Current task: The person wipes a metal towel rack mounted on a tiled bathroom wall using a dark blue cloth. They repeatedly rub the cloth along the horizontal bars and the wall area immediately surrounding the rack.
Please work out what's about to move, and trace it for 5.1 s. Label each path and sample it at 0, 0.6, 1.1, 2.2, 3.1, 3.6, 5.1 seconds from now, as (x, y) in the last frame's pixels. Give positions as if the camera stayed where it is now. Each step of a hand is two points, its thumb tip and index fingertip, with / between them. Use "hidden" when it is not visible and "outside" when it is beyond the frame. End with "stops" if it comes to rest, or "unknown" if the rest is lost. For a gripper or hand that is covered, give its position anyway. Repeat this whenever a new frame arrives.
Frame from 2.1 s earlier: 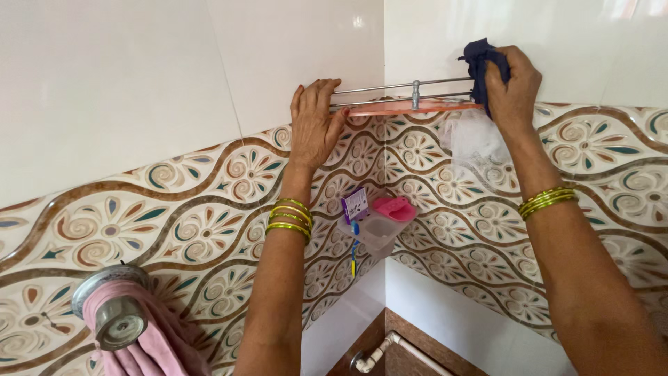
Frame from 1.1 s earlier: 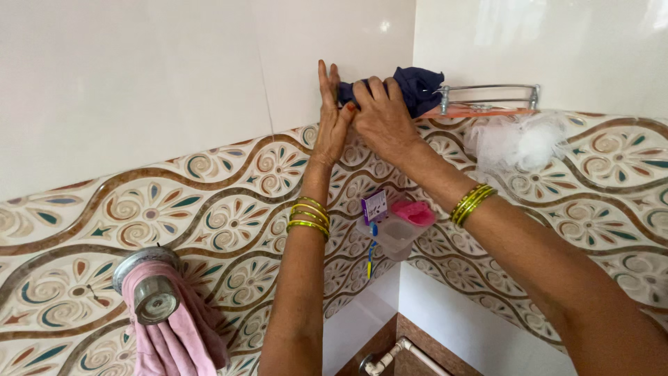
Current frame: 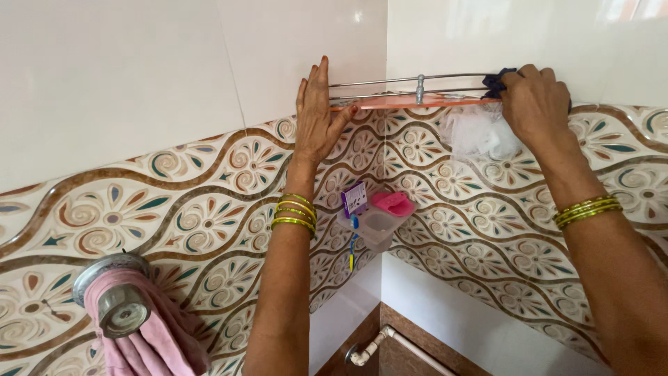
dark blue cloth: (503, 84) (433, 67) (509, 73) (386, 75) (421, 85) (472, 80) (505, 72)
left hand: (360, 106)/(324, 60) (360, 107)/(327, 60) (360, 112)/(325, 61) (298, 96)/(289, 57) (310, 94)/(287, 55) (319, 93)/(290, 57) (337, 100)/(303, 57)
right hand: (507, 95)/(509, 88) (444, 81)/(438, 68) (508, 81)/(500, 67) (327, 88)/(333, 86) (416, 102)/(406, 91) (474, 99)/(471, 89) (508, 88)/(501, 74)

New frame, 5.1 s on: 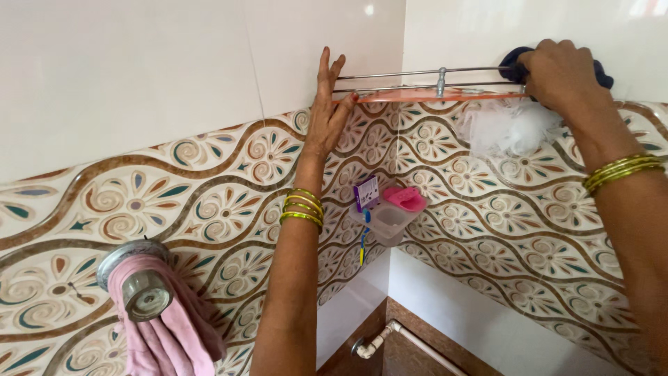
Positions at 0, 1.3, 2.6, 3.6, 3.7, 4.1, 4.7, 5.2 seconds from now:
dark blue cloth: (527, 65) (459, 93) (508, 75) (470, 72) (496, 75) (539, 68) (420, 74) (401, 92)
left hand: (355, 92)/(322, 48) (306, 82)/(299, 47) (307, 83)/(304, 52) (312, 82)/(304, 52) (312, 84)/(304, 54) (314, 81)/(304, 52) (306, 87)/(303, 51) (308, 87)/(304, 52)
right hand: (530, 81)/(522, 67) (399, 95)/(402, 87) (520, 90)/(515, 81) (463, 66)/(461, 57) (491, 73)/(486, 65) (528, 77)/(524, 63) (361, 78)/(363, 65) (342, 103)/(346, 92)

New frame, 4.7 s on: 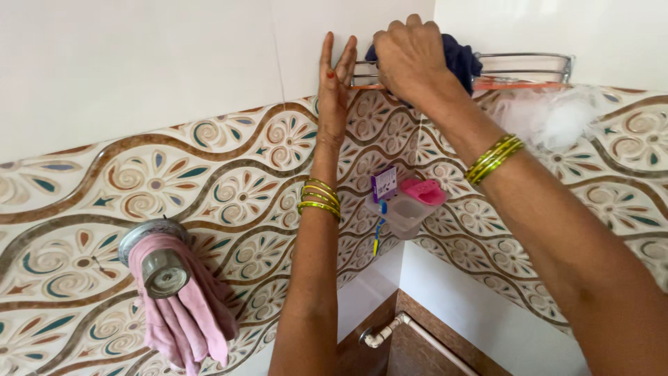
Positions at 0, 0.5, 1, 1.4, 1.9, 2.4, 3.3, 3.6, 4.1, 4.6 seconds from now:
dark blue cloth: (451, 61) (430, 80) (484, 79) (535, 81) (553, 88) (524, 80) (550, 60) (572, 65) (491, 70) (411, 86)
left hand: (329, 71)/(328, 33) (331, 71)/(329, 34) (334, 70)/(329, 38) (337, 70)/(330, 36) (337, 70)/(330, 36) (340, 67)/(330, 35) (347, 66)/(333, 37) (346, 64)/(333, 35) (338, 76)/(330, 35) (336, 87)/(321, 40)
right hand: (387, 63)/(390, 49) (366, 90)/(371, 78) (480, 71)/(480, 65) (543, 81)/(538, 72) (556, 78)/(548, 69) (531, 77)/(524, 69) (547, 58)/(550, 52) (560, 61)/(563, 50) (430, 70)/(432, 72) (354, 90)/(357, 83)

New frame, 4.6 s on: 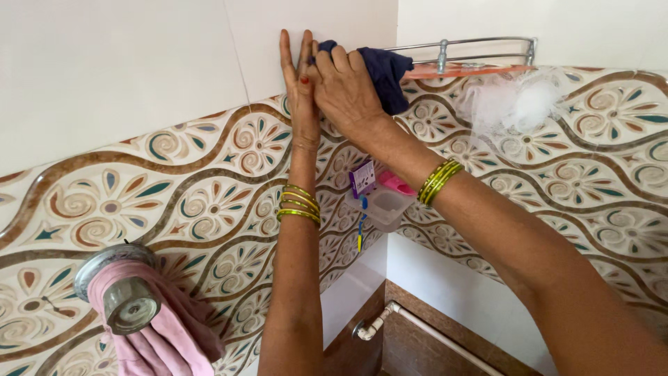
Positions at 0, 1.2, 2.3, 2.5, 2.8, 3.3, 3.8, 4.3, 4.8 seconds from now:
dark blue cloth: (380, 75) (546, 61) (398, 277) (342, 194) (368, 80) (443, 136) (397, 100) (373, 126) (392, 151)
left hand: (301, 82)/(281, 32) (317, 62)/(293, 29) (387, 276)/(379, 258) (326, 201)/(313, 186) (357, 38)/(331, 15) (427, 46)/(418, 33) (412, 53)/(406, 33) (364, 51)/(352, 46) (405, 61)/(387, 61)
right hand: (322, 84)/(323, 75) (543, 59)/(535, 51) (411, 269)/(397, 251) (460, 171)/(450, 153) (491, 6)/(486, 11) (471, 13)/(476, 52) (471, 14)/(478, 55) (471, 17)/(480, 57) (426, 145)/(457, 82)

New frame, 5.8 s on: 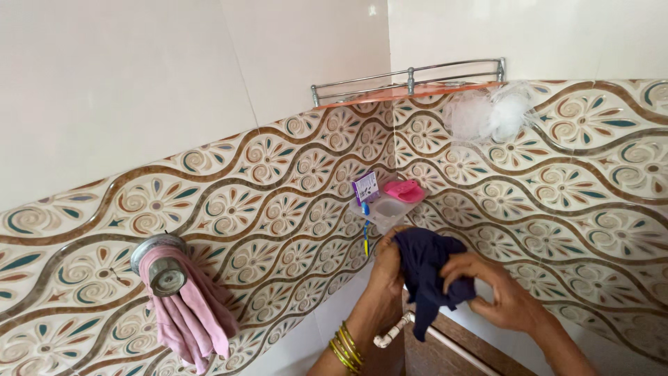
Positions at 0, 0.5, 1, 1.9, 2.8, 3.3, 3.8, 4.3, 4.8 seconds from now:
dark blue cloth: (430, 272) (457, 241) (428, 74) (470, 59) (453, 56) (354, 92) (381, 70) (451, 51) (454, 48)
left hand: (405, 241)/(414, 229) (445, 221)/(453, 192) (348, 83)/(343, 71) (339, 85)/(338, 76) (338, 84)/(338, 75) (293, 99)/(268, 69) (352, 80)/(343, 62) (360, 76)/(358, 77) (359, 78)/(357, 78)
right hand: (469, 295)/(449, 278) (449, 237)/(483, 197) (432, 80)/(420, 55) (482, 34)/(479, 45) (466, 30)/(468, 45) (310, 87)/(310, 74) (370, 80)/(374, 54) (450, 40)/(455, 38) (459, 33)/(463, 39)

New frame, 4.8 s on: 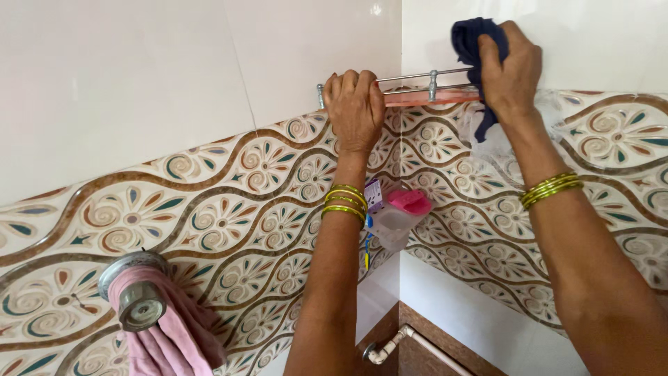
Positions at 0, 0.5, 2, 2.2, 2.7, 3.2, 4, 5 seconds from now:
dark blue cloth: (478, 56) (451, 67) (423, 69) (440, 67) (452, 63) (487, 64) (391, 95) (480, 88)
left hand: (373, 84)/(371, 84) (373, 88)/(372, 84) (373, 86)/(371, 82) (373, 87)/(370, 84) (372, 88)/(370, 84) (371, 87)/(369, 80) (301, 98)/(281, 70) (401, 125)/(384, 70)
right hand: (485, 41)/(489, 47) (458, 58)/(462, 52) (429, 57)/(439, 56) (443, 56)/(450, 55) (456, 51)/(462, 54) (500, 40)/(499, 33) (347, 108)/(342, 101) (477, 101)/(481, 83)

